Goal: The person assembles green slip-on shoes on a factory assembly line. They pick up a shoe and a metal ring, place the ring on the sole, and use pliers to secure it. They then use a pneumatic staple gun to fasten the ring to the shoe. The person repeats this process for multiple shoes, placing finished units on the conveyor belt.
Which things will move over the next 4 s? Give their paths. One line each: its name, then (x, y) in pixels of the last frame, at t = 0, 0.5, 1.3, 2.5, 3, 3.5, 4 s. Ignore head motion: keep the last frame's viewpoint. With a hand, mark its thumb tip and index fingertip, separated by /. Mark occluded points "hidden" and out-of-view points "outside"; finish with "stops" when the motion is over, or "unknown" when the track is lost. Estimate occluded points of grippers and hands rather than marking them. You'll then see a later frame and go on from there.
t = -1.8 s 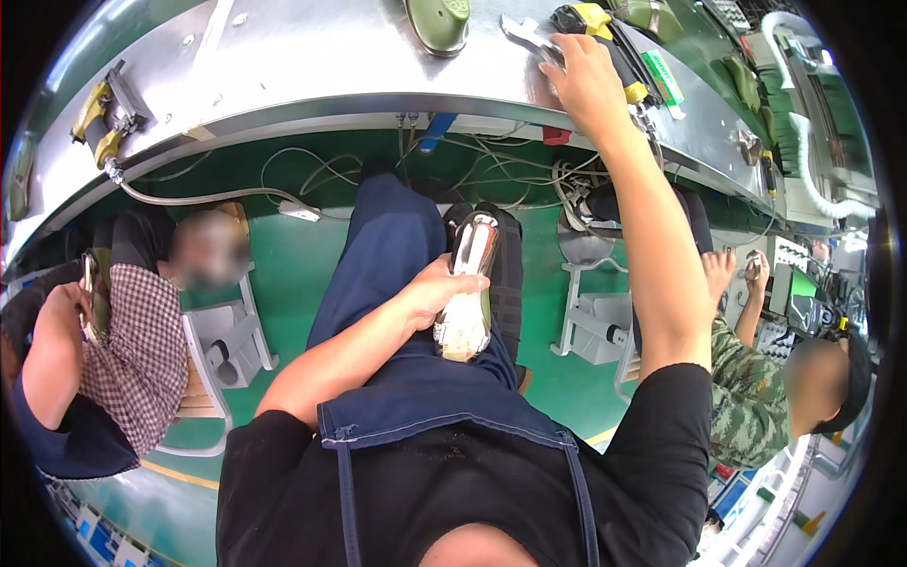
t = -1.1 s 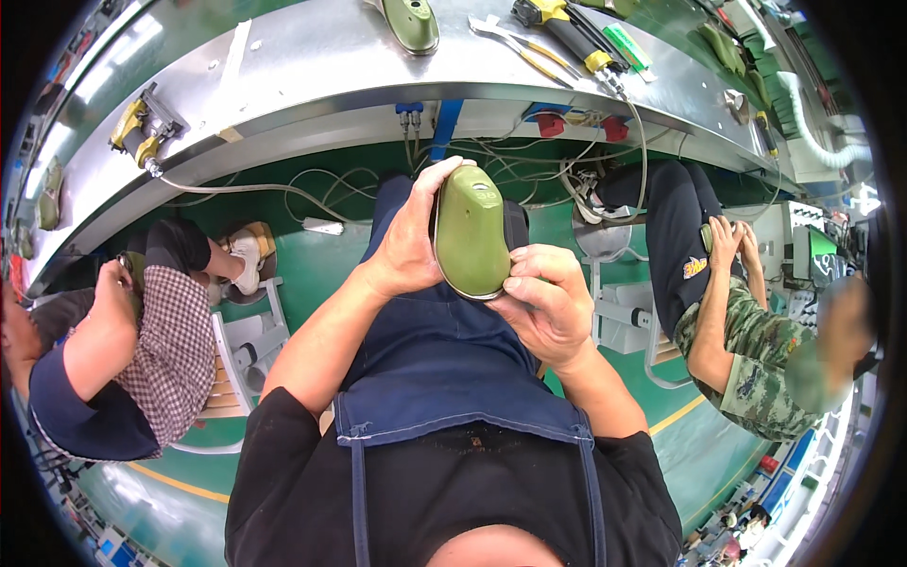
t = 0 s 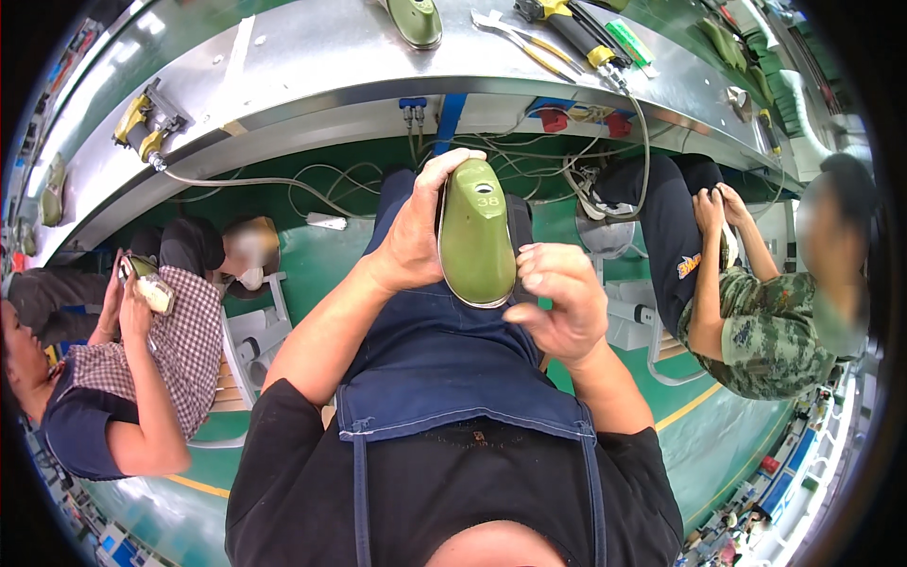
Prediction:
green shoe last with sandal: (476, 232) (483, 260) (485, 284) (472, 281) (467, 283) (461, 264) (463, 261)
left hand: (494, 250)/(468, 154) (496, 260)/(477, 177) (490, 326)/(474, 250) (466, 309)/(458, 291) (463, 308)/(448, 292) (452, 254)/(440, 247) (459, 255)/(446, 244)
right hand: (501, 308)/(526, 282) (490, 328)/(512, 319) (514, 309)/(493, 212) (480, 272)/(468, 222) (461, 256)/(452, 232) (484, 250)/(463, 194) (469, 272)/(463, 203)

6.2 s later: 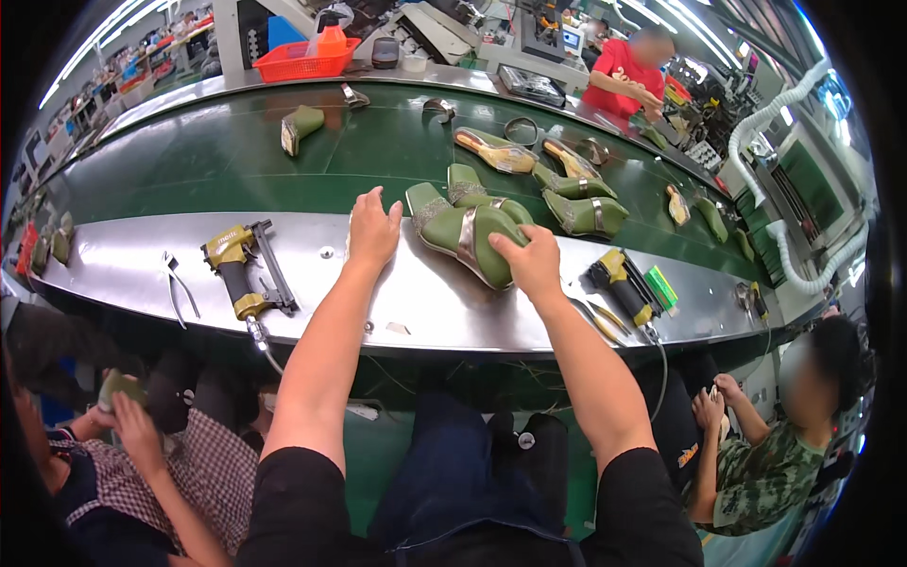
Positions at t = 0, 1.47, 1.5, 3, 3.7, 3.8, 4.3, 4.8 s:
green shoe last with sandal: (461, 234) (356, 157) stops
green shoe last with sandal: (496, 150) (455, 118) (451, 117) (427, 242) stops
green shoe last with sandal: (570, 160) (570, 160) (570, 160) (545, 143) (536, 169) (516, 197) (477, 270) (490, 266)
metallic ring strap: (522, 132) (522, 132) (522, 132) (522, 132) (522, 132) (522, 132) (522, 132) (477, 117)
left hand: (398, 205)/(380, 188) (388, 200)/(366, 188) (383, 197)/(364, 187) (413, 222)/(404, 198) (416, 211)/(407, 191) stops
right hand: (491, 242)/(506, 235) (462, 158)/(483, 128) (456, 162)/(477, 129) (555, 145)/(557, 152) (560, 170)/(527, 163) (540, 201)/(509, 195) (502, 263)/(494, 292) (479, 144)/(479, 144)

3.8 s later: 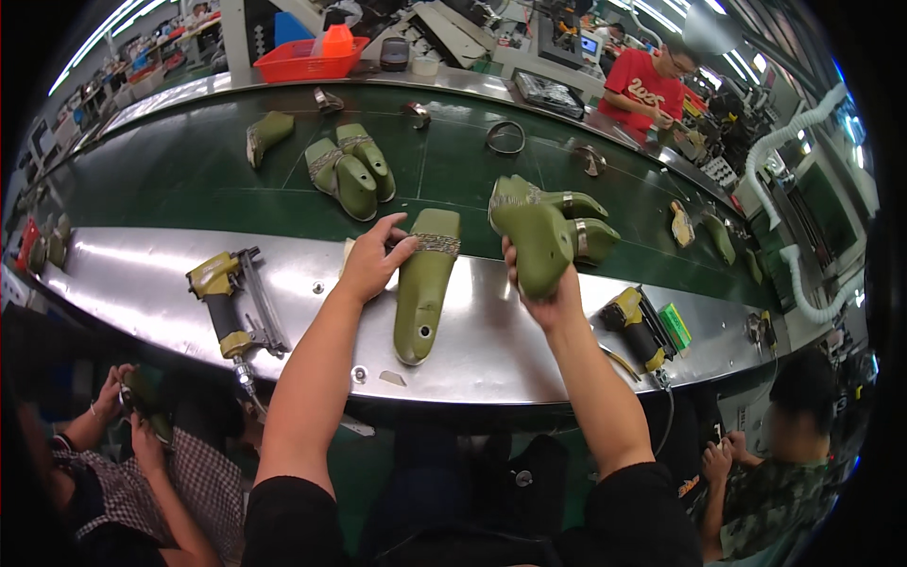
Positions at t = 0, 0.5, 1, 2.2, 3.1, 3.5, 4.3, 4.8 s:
green shoe last with sandal: (530, 235) (482, 314) (495, 313) stops
metallic ring strap: (505, 137) (505, 137) (488, 131) (428, 125) (603, 409) (573, 498) (546, 431) (483, 364)
metallic ring strap: (417, 115) (417, 115) (417, 115) (365, 126) (334, 289) (330, 313) stops
left hand: (417, 241)/(406, 216) (423, 242)/(412, 215) (421, 245)/(408, 222) (422, 246)/(402, 216) (345, 286)/(314, 264) (526, 445)/(555, 449) (529, 404)/(537, 373) (507, 312)/(512, 289)
right hand: (556, 235)/(522, 226) (509, 304)/(499, 331) (490, 160)/(491, 159) (396, 151)/(401, 147) (619, 402)/(618, 344) (656, 474)/(608, 481) (587, 403)/(573, 387) (508, 367)/(519, 350)

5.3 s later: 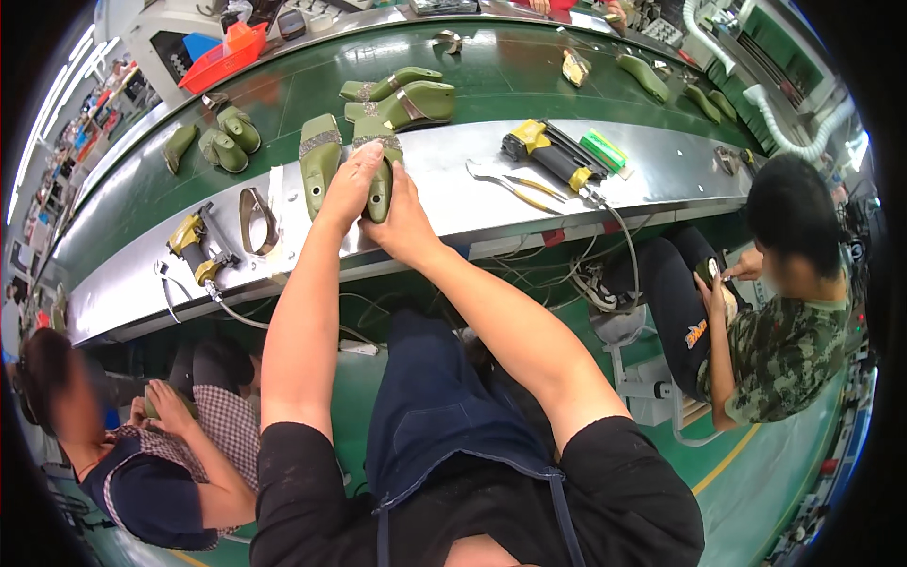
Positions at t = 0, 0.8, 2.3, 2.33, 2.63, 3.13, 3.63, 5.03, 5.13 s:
green shoe last with sandal: (377, 167) (496, 382) (488, 370) stops
metallic ring strap: hidden hidden hidden hidden hidden (474, 346) (474, 346) (491, 319) (493, 319)
left hand: (380, 149)/(380, 143) (519, 379)/(501, 369) (387, 421)/(393, 427) (386, 422)/(391, 429) (378, 417)/(381, 424) (345, 406)/(345, 414) (446, 332)/(446, 321) (484, 316)/(471, 299) (490, 319)/(483, 311)
right hand: (362, 220)/(398, 163) (507, 345)/(508, 346) (554, 470)/(556, 476) (547, 478)/(549, 484) (527, 480)/(521, 488) (558, 441)/(552, 446) (498, 355)/(498, 354) (513, 344)/(515, 320) (512, 346)/(515, 325)

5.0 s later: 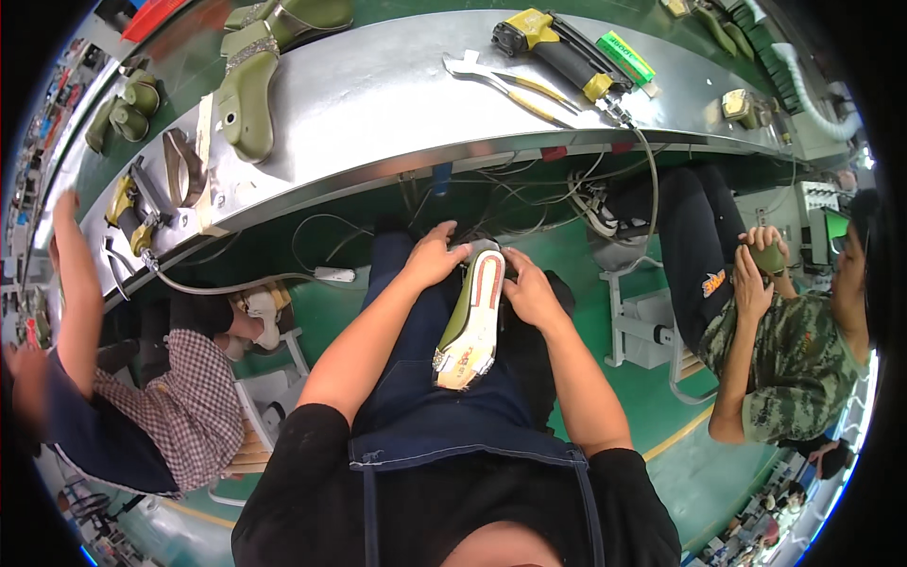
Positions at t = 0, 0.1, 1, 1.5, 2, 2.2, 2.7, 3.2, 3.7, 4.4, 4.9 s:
metallic ring strap: (479, 245) (480, 245) (469, 260) (486, 245) (491, 253) (485, 261) (484, 264) (485, 260) (485, 260) (494, 257) (494, 255)
left hand: (469, 247)/(454, 225) (475, 250)/(468, 239) (473, 241)/(474, 236) (483, 258)/(486, 240) (485, 261)/(492, 243) (482, 265)/(489, 247) (481, 267)/(487, 250) (489, 257)/(486, 251) (487, 267)/(481, 254) (484, 329)/(476, 313) (487, 331)/(471, 313)
right hand: (503, 282)/(506, 252) (502, 285)/(506, 259) (499, 252)/(491, 250) (507, 262)/(510, 249) (508, 274)/(509, 252) (511, 272)/(508, 251) (509, 279)/(504, 259) (504, 268)/(504, 258) (499, 267)/(499, 263) (474, 309)/(466, 317) (507, 225)/(528, 208)

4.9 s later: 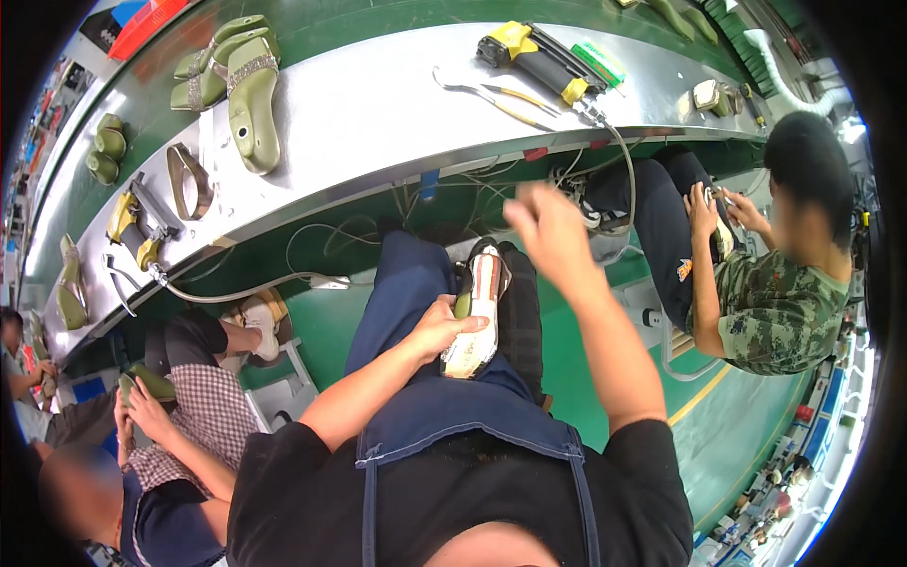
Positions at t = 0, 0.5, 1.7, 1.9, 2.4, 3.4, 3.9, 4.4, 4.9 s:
yellow-handled pliers: (496, 96) (503, 165) (524, 314) (523, 316) (523, 324) (510, 322) (505, 290) (508, 296) (509, 297)
left hand: (486, 320)/(469, 305) (485, 319)/(474, 307) (487, 318)/(471, 304) (487, 319)/(471, 304) (489, 320)/(471, 304) (493, 290)/(463, 305) (494, 299)/(471, 302) (493, 316)/(461, 269) (491, 315)/(462, 271)
right hand: (501, 220)/(518, 204) (503, 186)/(519, 165) (537, 340)/(538, 318) (537, 342)/(537, 321) (540, 343)/(536, 329) (531, 345)/(533, 325) (515, 314)/(504, 270) (518, 319)/(511, 290) (537, 313)/(526, 303)

